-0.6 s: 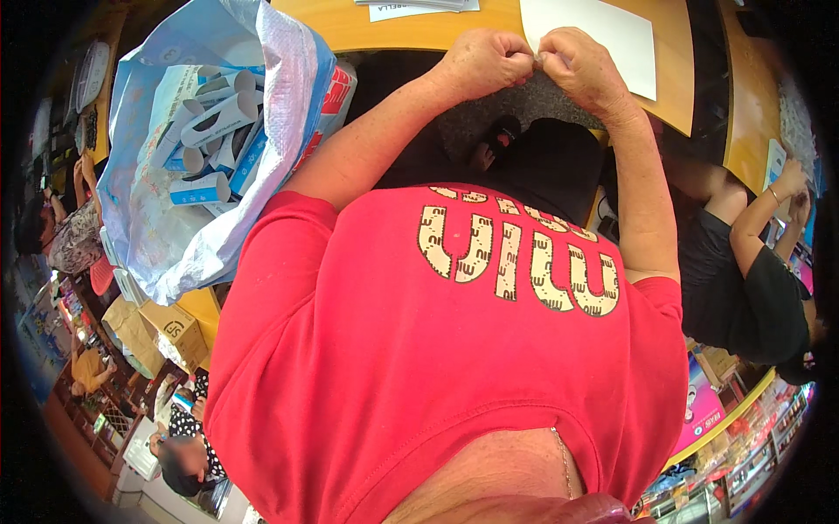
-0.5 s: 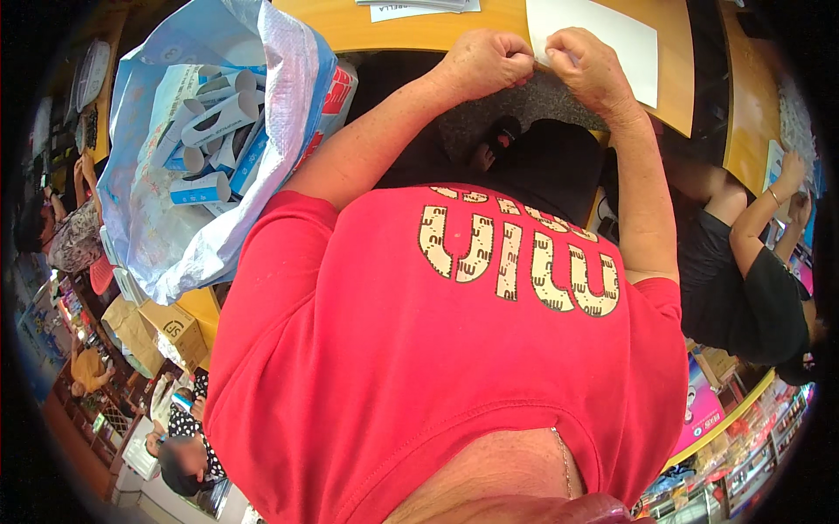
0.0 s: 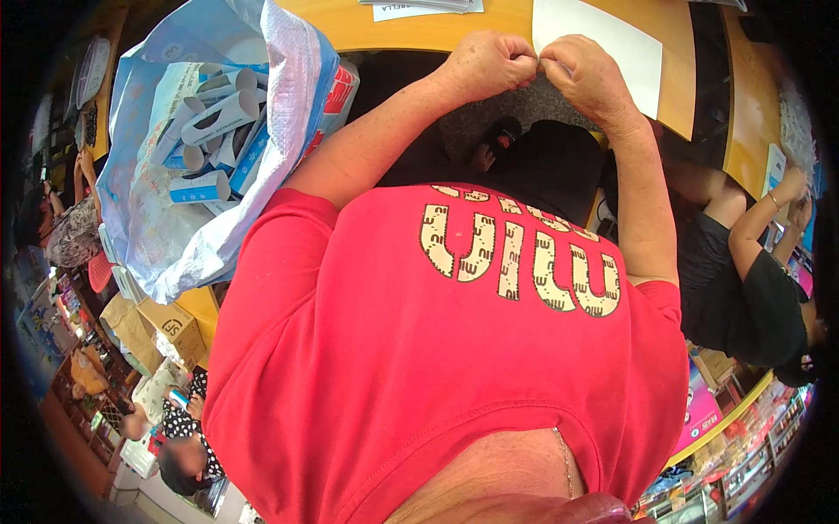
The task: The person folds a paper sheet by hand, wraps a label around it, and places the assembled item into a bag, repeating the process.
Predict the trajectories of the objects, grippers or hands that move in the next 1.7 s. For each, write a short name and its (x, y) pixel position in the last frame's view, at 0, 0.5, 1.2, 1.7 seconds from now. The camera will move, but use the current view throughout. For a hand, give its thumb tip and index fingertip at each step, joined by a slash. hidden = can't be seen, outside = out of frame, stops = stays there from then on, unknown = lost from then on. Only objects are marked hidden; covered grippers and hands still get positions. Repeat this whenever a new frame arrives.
white paper sheet: (600, 51) (604, 52) (600, 32) (598, 37)
right hand: (550, 59)/(551, 59) (573, 54)/(570, 49) (546, 58)/(561, 33) (545, 61)/(542, 50)

